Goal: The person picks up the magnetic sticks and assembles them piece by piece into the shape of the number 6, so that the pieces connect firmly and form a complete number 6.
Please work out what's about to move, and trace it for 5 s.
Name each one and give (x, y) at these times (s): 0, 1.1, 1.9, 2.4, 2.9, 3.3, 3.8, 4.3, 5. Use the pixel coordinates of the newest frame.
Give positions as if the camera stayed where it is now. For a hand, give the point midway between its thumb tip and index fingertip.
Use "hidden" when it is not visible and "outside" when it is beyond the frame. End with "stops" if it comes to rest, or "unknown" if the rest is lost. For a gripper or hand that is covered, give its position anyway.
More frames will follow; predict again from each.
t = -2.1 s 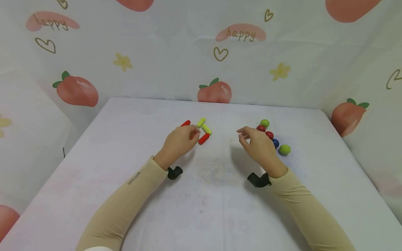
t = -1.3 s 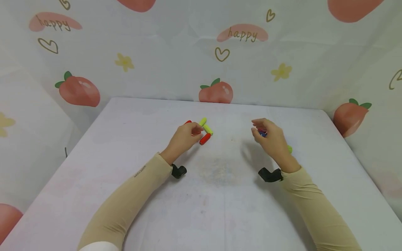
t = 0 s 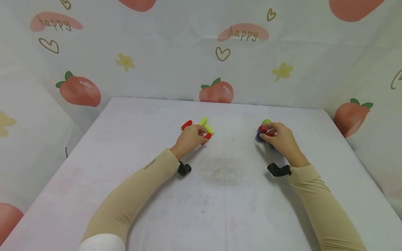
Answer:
red magnetic stick: (207, 138) (207, 138) (207, 138) (208, 132) (213, 138) (215, 146) (218, 147) stops
left hand: (205, 138) (204, 139) (203, 140) (204, 134) (210, 139) (212, 146) stops

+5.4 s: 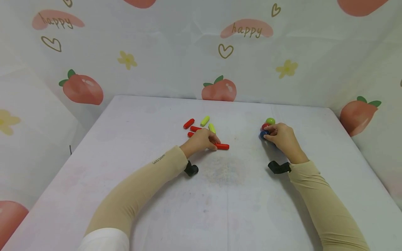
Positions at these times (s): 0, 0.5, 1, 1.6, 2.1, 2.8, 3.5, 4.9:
blue magnetic ball: (264, 135) (265, 135) (265, 135) (265, 131) (262, 129) (258, 129) (258, 129) (251, 135)
right hand: (265, 134) (264, 134) (265, 135) (265, 131) (262, 128) (258, 128) (257, 128) (250, 134)

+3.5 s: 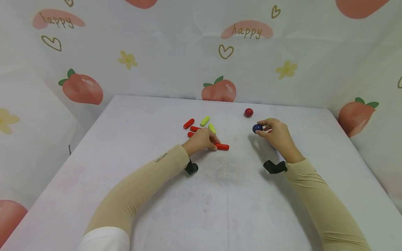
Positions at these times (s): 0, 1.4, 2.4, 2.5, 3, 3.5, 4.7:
blue magnetic ball: (258, 129) (251, 135) (235, 147) stops
right hand: (257, 128) (250, 134) (234, 146) (234, 147) (233, 146) (232, 146) (241, 128)

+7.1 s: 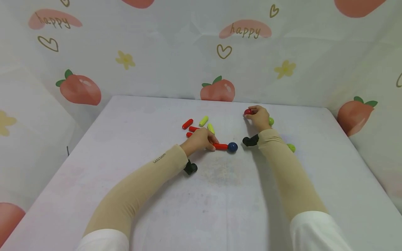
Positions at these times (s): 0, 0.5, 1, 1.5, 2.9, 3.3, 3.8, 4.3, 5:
red magnetic ball: (248, 113) (244, 109) (241, 113) (229, 140) (221, 162) stops
right hand: (247, 112) (242, 108) (239, 111) (226, 140) (217, 165) (217, 165) (217, 166) (220, 159) (233, 141)

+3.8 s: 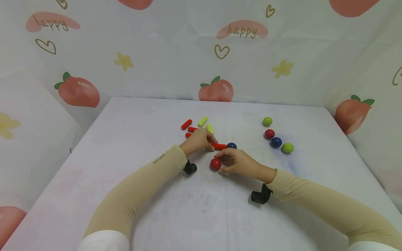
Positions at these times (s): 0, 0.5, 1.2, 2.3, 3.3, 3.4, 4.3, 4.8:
red magnetic ball: (215, 164) (218, 163) (218, 163) (218, 163) (213, 147) (210, 144) stops
left hand: (214, 148) (214, 148) (216, 145) (221, 152) (214, 146) (211, 143) stops
right hand: (216, 165) (219, 159) (232, 141) (231, 145) stops

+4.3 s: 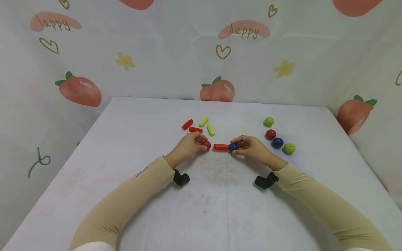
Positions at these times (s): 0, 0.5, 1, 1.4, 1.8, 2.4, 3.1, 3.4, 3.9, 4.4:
left hand: (205, 145) (207, 146) (207, 145) (207, 146) (204, 140) (189, 124) (191, 133) (192, 137) stops

